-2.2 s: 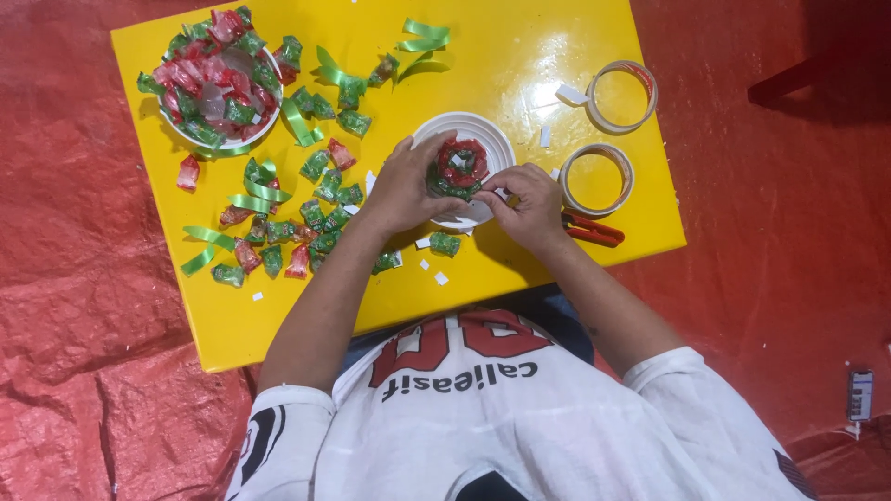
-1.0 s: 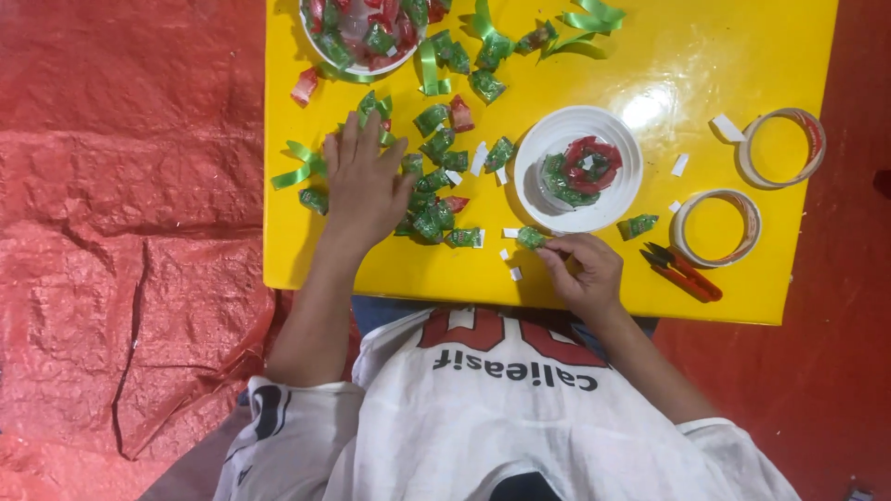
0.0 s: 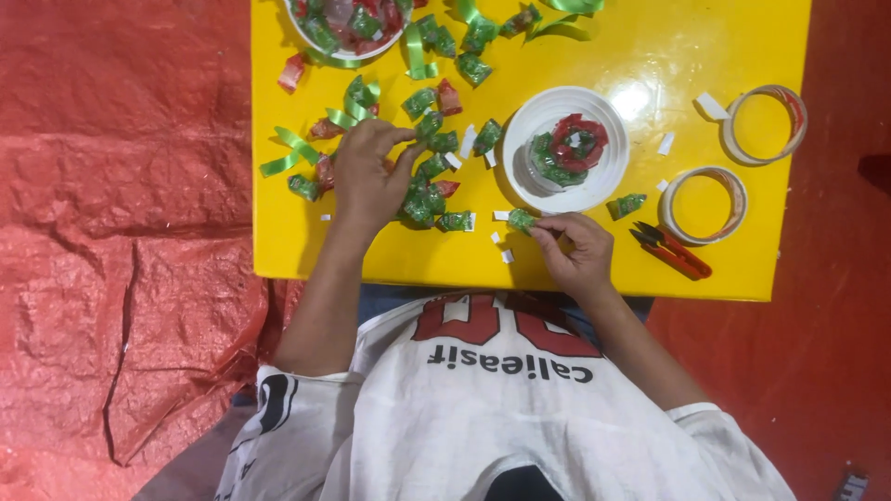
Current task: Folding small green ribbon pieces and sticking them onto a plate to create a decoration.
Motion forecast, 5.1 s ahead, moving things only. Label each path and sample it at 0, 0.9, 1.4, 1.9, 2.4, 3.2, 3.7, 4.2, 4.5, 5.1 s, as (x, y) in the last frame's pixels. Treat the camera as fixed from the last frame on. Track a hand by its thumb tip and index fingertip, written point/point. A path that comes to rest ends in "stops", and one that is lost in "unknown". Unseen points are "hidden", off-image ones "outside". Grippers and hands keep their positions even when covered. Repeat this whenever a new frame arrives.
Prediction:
green wrapped candy piece: hidden (446, 220) (448, 224) (435, 215) (480, 219) (562, 214) (660, 202) (644, 203) (641, 205) (620, 174)
left hand: (417, 143)/(414, 134) (434, 211)/(440, 211) (436, 218)/(441, 215) (436, 204)/(431, 200) (469, 227)/(481, 217) (444, 195)/(447, 182) (422, 179)/(412, 154) (415, 177)/(406, 157) (418, 169)/(407, 144) (554, 206)/(561, 108)
right hand: (531, 227)/(533, 226) (502, 245)/(502, 206) (477, 240)/(473, 221) (474, 222)/(460, 210) (489, 225)/(486, 207) (551, 225)/(562, 205) (657, 208)/(672, 198) (645, 204)/(657, 185) (640, 208)/(649, 195) (615, 184)/(626, 165)

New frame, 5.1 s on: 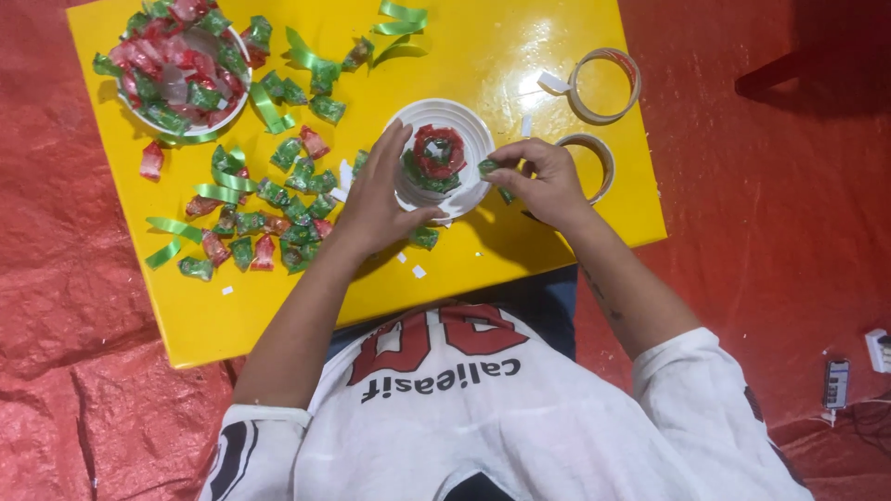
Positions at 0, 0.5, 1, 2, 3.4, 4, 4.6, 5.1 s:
green wrapped candy piece: (489, 167) (474, 176) (454, 184) (455, 186) hidden hidden hidden hidden
left hand: (441, 214)/(411, 125) (454, 205)/(430, 119) (445, 206)/(435, 123) (452, 205)/(439, 130) (442, 201)/(411, 107) (307, 212)/(295, 195) (311, 181)/(299, 160) (303, 187)/(294, 167)
right hand: (488, 177)/(491, 158) (476, 178)/(476, 168) (466, 183)/(463, 175) (468, 181)/(468, 182) (478, 213)/(477, 205) (448, 212)/(451, 211) (458, 227)/(461, 221) (459, 225)/(460, 219)

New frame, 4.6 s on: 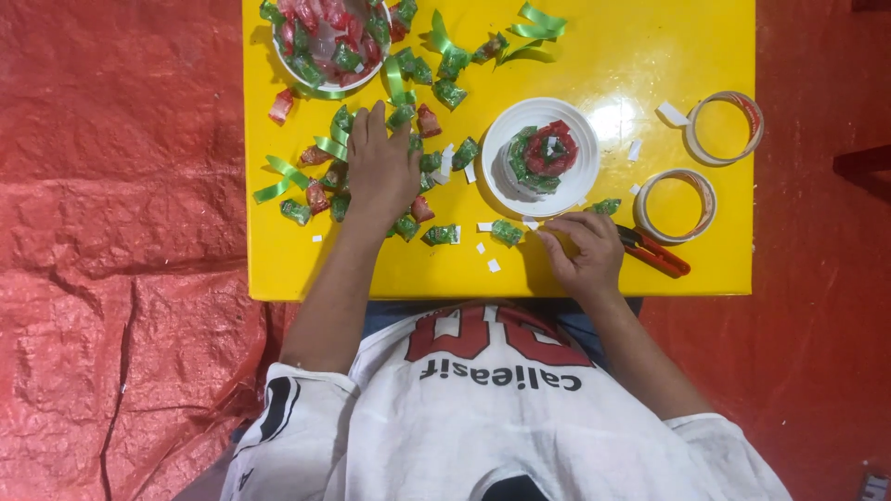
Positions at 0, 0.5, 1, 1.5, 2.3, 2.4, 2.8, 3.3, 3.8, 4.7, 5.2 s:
green wrapped candy piece: (406, 145) (401, 144) (507, 231) (520, 240) (528, 245) (531, 247) (541, 246) (531, 235) (541, 253) (574, 188) (563, 178)
left hand: (414, 154)/(408, 133) (413, 157)/(410, 137) (507, 241)/(497, 216) (527, 260)/(518, 235) (529, 256)/(528, 239) (532, 257)/(535, 240) (529, 256)/(536, 239) (518, 237)/(525, 220) (533, 260)/(534, 245) (536, 211)/(529, 121) (541, 202)/(557, 110)
right hand: (542, 230)/(546, 225) (544, 229)/(546, 224) (541, 236)/(538, 230) (545, 238)/(532, 235) (548, 236)/(535, 240) (557, 234)/(539, 242) (571, 233)/(549, 242) (544, 248)/(537, 230) (540, 262)/(547, 244) (565, 200)/(580, 176) (565, 192)/(572, 169)

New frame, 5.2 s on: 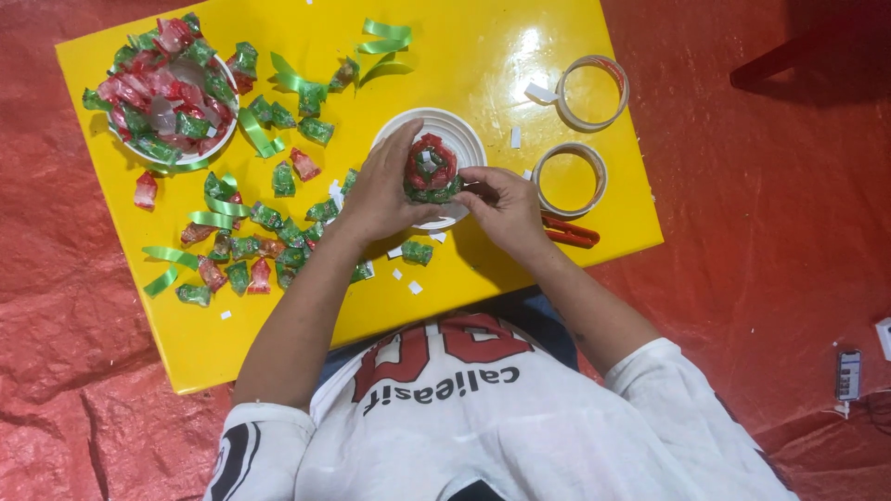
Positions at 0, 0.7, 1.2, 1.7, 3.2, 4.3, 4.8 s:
green wrapped candy piece: (284, 180) (284, 180) (284, 180) (284, 180) (284, 180) (290, 176) (269, 162)
left hand: (443, 212)/(424, 120) (441, 210)/(431, 137) (444, 211)/(429, 130) (448, 210)/(403, 113) (425, 235)/(404, 202) (304, 181)/(285, 158) (298, 176)/(253, 151)
right hand: (459, 198)/(458, 173) (460, 190)/(455, 183) (461, 194)/(455, 184) (472, 237)/(474, 222) (462, 265)/(462, 256) (464, 269)/(460, 264) (451, 273)/(444, 267)

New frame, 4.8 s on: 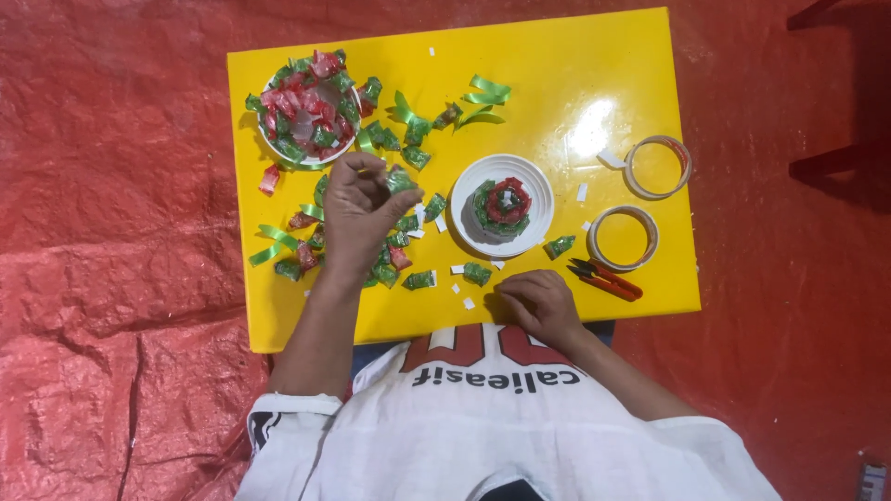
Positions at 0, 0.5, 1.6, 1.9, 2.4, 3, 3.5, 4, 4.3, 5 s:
green wrapped candy piece: (400, 181) (466, 233) (537, 277) (536, 270) (548, 211) (535, 210) (531, 210) (528, 211) (532, 210) hidden
left hand: (415, 194)/(385, 169) (474, 244)/(470, 214) (521, 292)/(533, 277) (515, 289)/(522, 277) (518, 254)/(500, 174) (522, 241)/(512, 174) (522, 238)/(512, 176) (520, 237)/(510, 178) (521, 239)/(512, 177) (515, 247)/(503, 166)
right hand: (503, 296)/(497, 290) (519, 287)/(513, 277) (529, 291)/(532, 269) (528, 284)/(531, 261) (544, 219)/(546, 199) (531, 218)/(532, 204) (534, 212)/(527, 201) (532, 211)/(525, 204) (533, 214)/(525, 204) (526, 226)/(529, 219)

